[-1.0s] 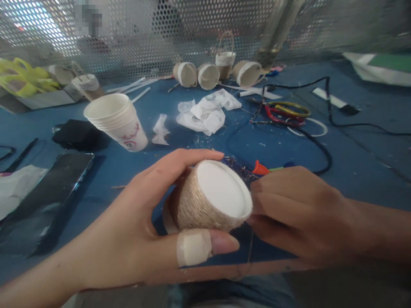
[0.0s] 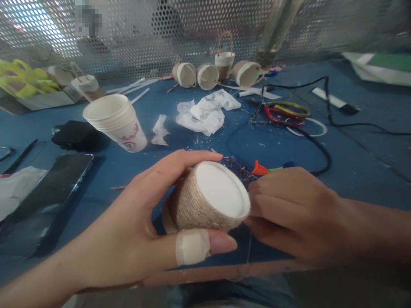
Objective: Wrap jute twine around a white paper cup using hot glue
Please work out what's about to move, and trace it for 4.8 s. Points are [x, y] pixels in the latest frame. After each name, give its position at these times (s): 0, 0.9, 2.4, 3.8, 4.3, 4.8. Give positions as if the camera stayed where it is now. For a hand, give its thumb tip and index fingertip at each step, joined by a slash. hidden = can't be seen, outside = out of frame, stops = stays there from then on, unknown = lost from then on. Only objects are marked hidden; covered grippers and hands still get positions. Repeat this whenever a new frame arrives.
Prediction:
left hand: [218, 228]/[226, 165] [216, 234]/[226, 163] [217, 242]/[230, 166] [246, 243]/[231, 167] [250, 245]/[230, 167] [249, 250]/[233, 168]
right hand: [245, 206]/[255, 230] [249, 208]/[250, 226] [241, 217]/[251, 235] [244, 216]/[248, 237] [236, 217]/[248, 238] [242, 214]/[252, 237]

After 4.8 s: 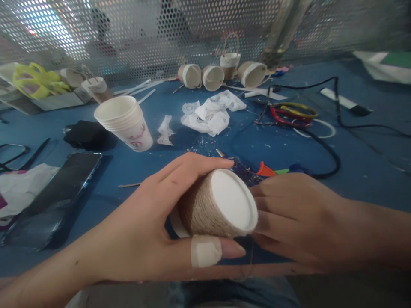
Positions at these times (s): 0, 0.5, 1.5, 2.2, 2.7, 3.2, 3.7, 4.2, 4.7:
twine-wrapped paper cup: [216, 205] [216, 206] [215, 202] [207, 189] [205, 187] [200, 186] [199, 185] [202, 184] [202, 190]
jute twine strand: [252, 248] [252, 248] [253, 247] [260, 247] [269, 250] [274, 251] [276, 249] [276, 250] [274, 243]
left hand: [255, 248]/[239, 168] [248, 250]/[239, 168] [244, 241]/[235, 168] [243, 208]/[222, 154] [230, 202]/[218, 150] [232, 195]/[212, 149] [232, 187]/[209, 145] [220, 181]/[212, 144] [235, 182]/[210, 151]
right hand: [248, 214]/[257, 238] [250, 218]/[256, 239] [249, 212]/[250, 234] [256, 220]/[241, 224] [257, 210]/[240, 215] [259, 207]/[241, 209] [258, 200]/[246, 208] [253, 201]/[243, 207] [248, 199]/[241, 201]

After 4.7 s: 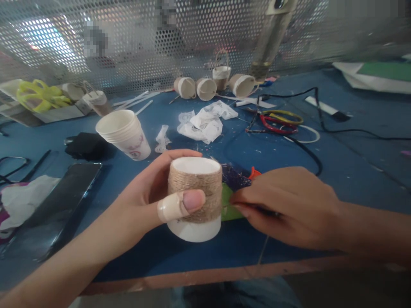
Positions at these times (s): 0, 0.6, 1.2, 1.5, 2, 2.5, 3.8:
twine-wrapped paper cup: [195, 196] [193, 189] [195, 188] [195, 194] [196, 196] [203, 195] [183, 168]
blue hot glue gun: [243, 179] [243, 179] [243, 179] [243, 179] [243, 179] [243, 179] [268, 184]
jute twine strand: [265, 244] [269, 240] [270, 244] [272, 248] [270, 249] [270, 249] [236, 235]
left hand: [220, 188]/[203, 160] [219, 178]/[198, 151] [195, 160]/[199, 154] [209, 157]/[205, 156] [206, 173]/[202, 158] [233, 190]/[215, 167] [183, 144]/[189, 145]
right hand: [238, 202]/[233, 205] [235, 188]/[233, 197] [239, 198]/[239, 207] [239, 199]/[235, 208] [235, 202]/[232, 209] [234, 203]/[230, 208] [277, 176]/[269, 177]

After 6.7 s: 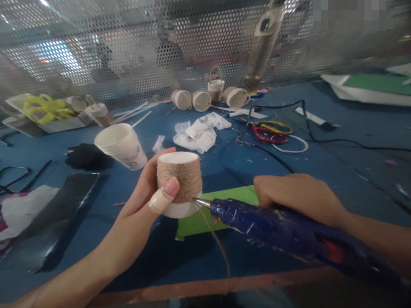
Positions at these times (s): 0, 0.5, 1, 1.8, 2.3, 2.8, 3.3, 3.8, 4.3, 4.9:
blue hot glue gun: hidden hidden hidden [295, 236] [292, 235] [283, 231] [274, 224] [270, 222] [255, 218] [249, 218]
left hand: [181, 164]/[176, 152] [183, 163]/[179, 153] [178, 172]/[185, 162] [180, 168]/[183, 159] [181, 168]/[180, 158] [181, 167]/[186, 161] [185, 170]/[187, 160] [182, 166]/[186, 158] [174, 163]/[179, 156] [171, 162]/[179, 156]

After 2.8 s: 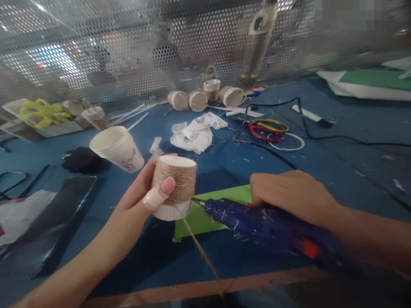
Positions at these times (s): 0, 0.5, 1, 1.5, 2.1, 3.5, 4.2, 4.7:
twine-wrapped paper cup: [175, 186] [176, 188] [175, 185] [172, 185] [171, 185] [181, 195] [186, 202] [191, 205]
blue hot glue gun: [279, 229] [270, 223] [266, 221] [251, 218] [247, 217] [253, 222] [253, 224] [255, 226]
left hand: [175, 169]/[181, 162] [179, 171]/[182, 161] [175, 168]/[181, 159] [167, 165]/[175, 157] [164, 164]/[175, 157] [173, 185]/[186, 167] [194, 191]/[193, 174] [202, 205]/[199, 177]
right hand: [260, 204]/[261, 214] [248, 213]/[249, 208] [247, 209]/[246, 206] [251, 217]/[242, 210] [250, 212]/[235, 205] [259, 215]/[236, 209] [261, 213]/[240, 209] [263, 213]/[236, 208]

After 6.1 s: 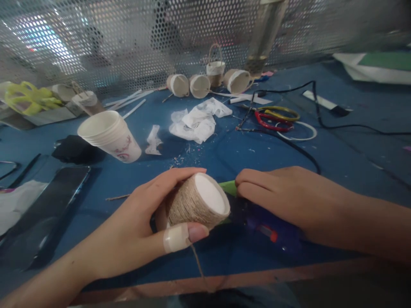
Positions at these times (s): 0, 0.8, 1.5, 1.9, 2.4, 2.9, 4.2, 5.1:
left hand: [207, 222]/[206, 176] [208, 236]/[211, 179] [210, 234]/[208, 178] [205, 226]/[201, 172] [204, 226]/[203, 173] [207, 225]/[204, 173] [207, 230]/[205, 174] [203, 235]/[205, 176]

